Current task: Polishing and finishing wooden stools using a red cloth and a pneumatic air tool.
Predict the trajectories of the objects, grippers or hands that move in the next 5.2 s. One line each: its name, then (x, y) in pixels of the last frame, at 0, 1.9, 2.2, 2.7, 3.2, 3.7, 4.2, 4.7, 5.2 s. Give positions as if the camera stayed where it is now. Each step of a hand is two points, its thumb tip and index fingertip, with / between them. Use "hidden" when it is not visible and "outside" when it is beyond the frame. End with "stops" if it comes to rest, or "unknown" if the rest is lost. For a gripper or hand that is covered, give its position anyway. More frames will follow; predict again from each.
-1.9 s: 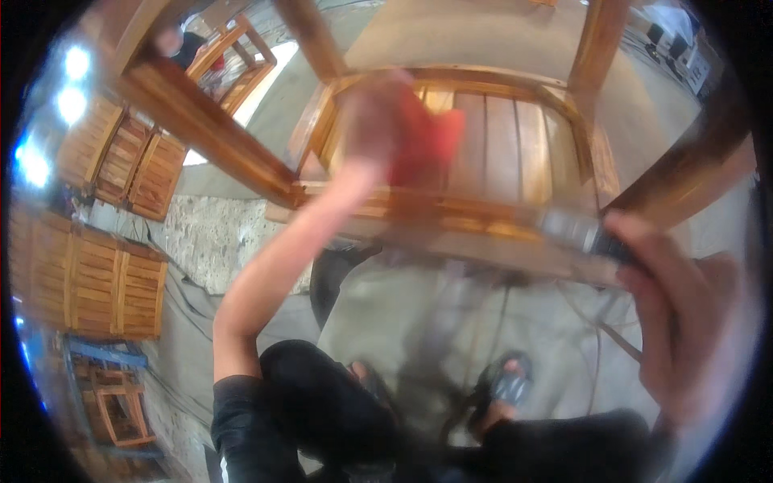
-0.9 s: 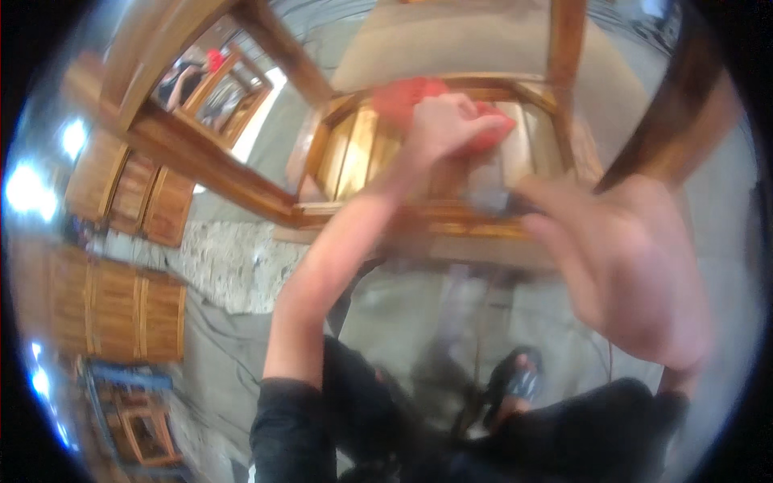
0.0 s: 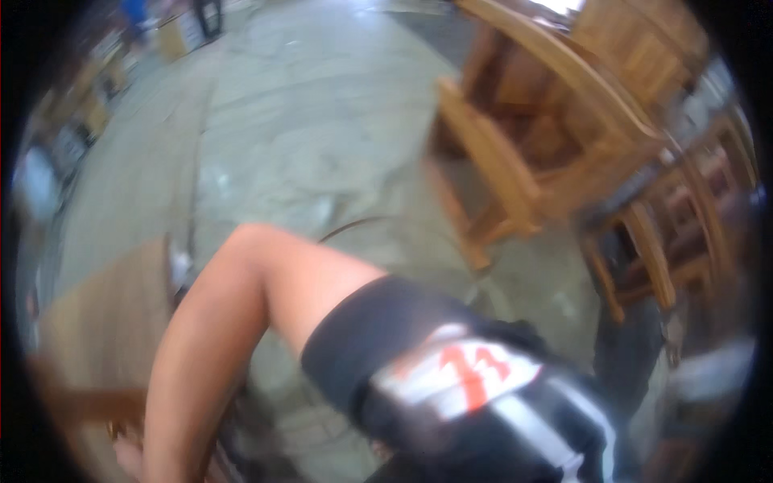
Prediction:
red cloth: hidden (169, 466) (172, 450) outside (158, 458) outside outside outside (172, 457)
pneumatic air tool with hose: hidden hidden hidden hidden (142, 467) outside outside outside hidden
left hand: (479, 194)/(458, 212) (137, 445)/(149, 452) (148, 400)/(162, 410) outside (138, 403)/(141, 406) outside outside (155, 477)/(158, 479) (161, 444)/(162, 444)

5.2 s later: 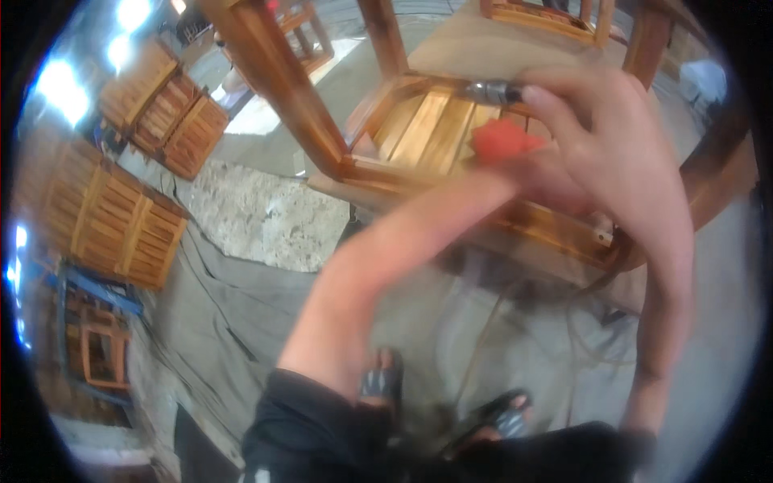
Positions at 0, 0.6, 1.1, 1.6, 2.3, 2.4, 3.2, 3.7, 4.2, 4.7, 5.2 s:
red cloth: (513, 147) (362, 114) (380, 144) (541, 195) (371, 166) (378, 158) (373, 124) (359, 124) (384, 129) (487, 80) (446, 99)
pneumatic air tool with hose: (502, 93) (434, 122) (533, 144) (560, 113) (532, 120) (553, 113) (531, 98) (488, 90) (524, 65) (564, 151) (646, 218)
left hand: (534, 148)/(529, 146) (418, 108)/(417, 105) (391, 124)/(386, 123) (521, 168)/(502, 176) (411, 153)/(391, 153) (411, 149)/(393, 146) (433, 103)/(422, 106) (402, 93)/(393, 100) (419, 89)/(411, 86) (535, 121)/(532, 119) (494, 108)/(489, 104)
right hand: (527, 103)/(528, 91) (492, 126)/(487, 112) (582, 147)/(571, 158) (585, 112)/(579, 95) (531, 100)/(537, 88) (556, 95)/(561, 81) (542, 90)/(546, 88) (497, 81)/(504, 87) (535, 64)/(540, 60) (583, 197)/(586, 183) (680, 230)/(666, 204)

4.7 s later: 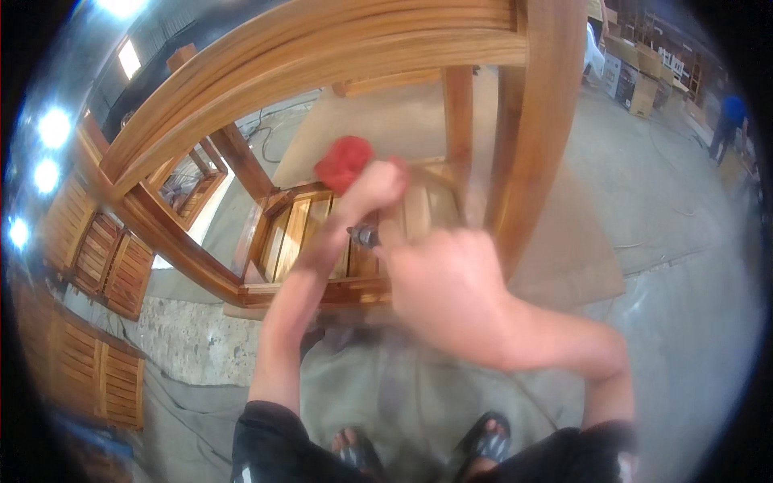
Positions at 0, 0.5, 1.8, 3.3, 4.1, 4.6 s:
red cloth: (350, 167) (322, 196) (259, 194) (424, 176) (254, 226) (380, 203)
pneumatic air tool with hose: (370, 235) (439, 264) (346, 234) (384, 231) (358, 224) (384, 207)
left hand: (402, 186)/(400, 184) (363, 190)/(359, 187) (299, 199)/(290, 195) (442, 192)/(441, 193) (294, 228)/(282, 231) (426, 245)/(423, 224)
right hand: (398, 263)/(400, 250) (473, 259)/(457, 241) (370, 212)/(377, 205) (404, 222)/(406, 207) (366, 207)/(377, 198) (402, 193)/(413, 190)

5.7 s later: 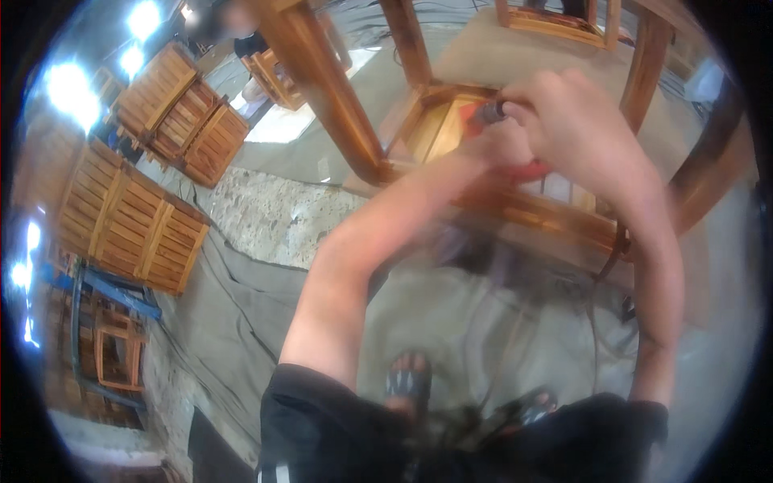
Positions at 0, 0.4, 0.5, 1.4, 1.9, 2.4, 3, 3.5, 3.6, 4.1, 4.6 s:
red cloth: (505, 145) (451, 118) (447, 133) (447, 131) (448, 131) (592, 152) (494, 149) (608, 185) (608, 179) (638, 195) (638, 211)
pneumatic air tool with hose: (493, 112) (502, 115) (512, 111) (568, 119) (505, 104) (598, 115) (579, 106) (655, 182) (655, 197) (658, 204) (752, 242)
left hand: (531, 153)/(528, 137) (459, 118)/(450, 113) (450, 125)/(441, 118) (612, 168)/(603, 183) (445, 109)/(435, 105) (601, 118)/(595, 119) (490, 138)/(483, 129) (630, 162)/(621, 161) (628, 161)/(620, 160) (638, 182)/(624, 186) (624, 224)/(625, 214)
right hand: (530, 109)/(524, 102) (534, 120)/(528, 114) (543, 117)/(535, 110) (600, 118)/(595, 108) (542, 102)/(540, 100) (613, 118)/(604, 106) (605, 101)/(604, 95) (673, 177)/(673, 169) (676, 178)/(675, 171) (686, 196)/(683, 191) unknown

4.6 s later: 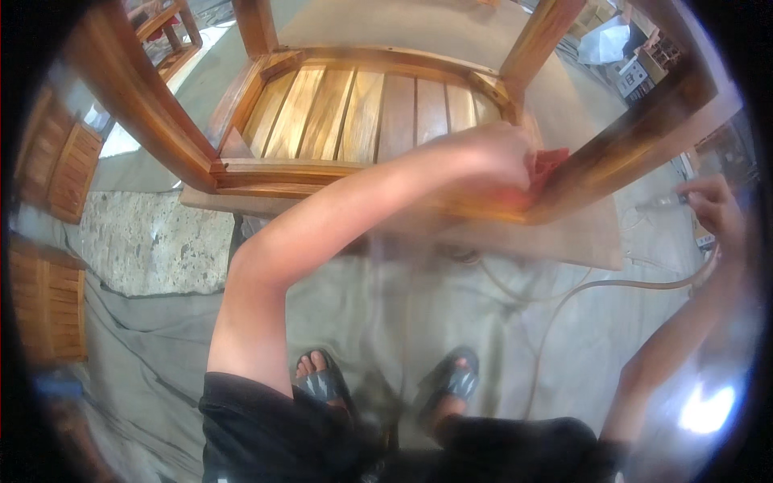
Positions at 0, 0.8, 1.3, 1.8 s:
red cloth: (537, 171) (530, 165) (532, 86) (490, 87)
pneumatic air tool with hose: (676, 199) (536, 79) (581, 85) hidden
left hand: (521, 188)/(519, 175) (519, 178)/(512, 162) (531, 73)/(531, 70) (525, 92)/(524, 90)
right hand: (692, 194)/(688, 189) (554, 76)/(553, 81) (593, 88)/(584, 80) (646, 148)/(643, 133)

